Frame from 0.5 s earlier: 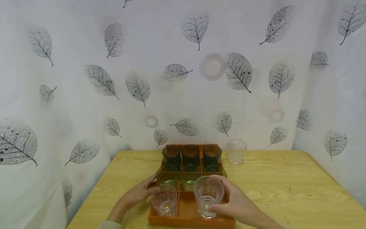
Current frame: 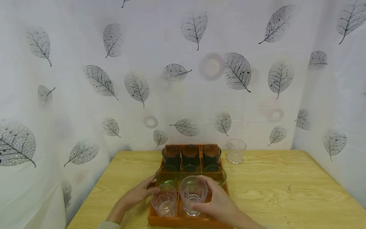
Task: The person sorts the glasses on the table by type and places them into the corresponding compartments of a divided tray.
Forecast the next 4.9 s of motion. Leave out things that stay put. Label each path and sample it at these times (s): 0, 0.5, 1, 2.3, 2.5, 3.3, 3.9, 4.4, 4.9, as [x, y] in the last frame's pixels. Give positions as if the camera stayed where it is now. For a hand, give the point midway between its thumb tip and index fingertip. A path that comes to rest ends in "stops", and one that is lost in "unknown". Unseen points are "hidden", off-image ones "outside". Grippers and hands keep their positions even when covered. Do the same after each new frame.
right hand: [193, 192] [191, 198] [197, 195] [240, 162] [245, 160] [250, 154] [246, 151] [241, 147] [239, 146]

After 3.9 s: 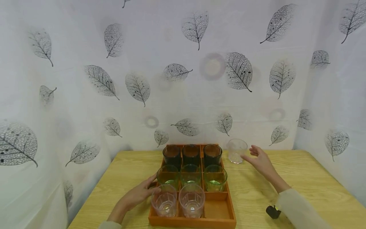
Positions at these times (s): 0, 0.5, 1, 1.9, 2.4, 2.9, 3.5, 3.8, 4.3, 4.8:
clear faceted glass: [237, 151] [237, 151] [237, 151] [243, 161] [249, 171] [253, 183] [239, 193] [230, 194] [220, 196] [219, 200]
right hand: [247, 151] [242, 147] [240, 146] [246, 155] [251, 164] [254, 176] [240, 186] [232, 187] [222, 191] [221, 195]

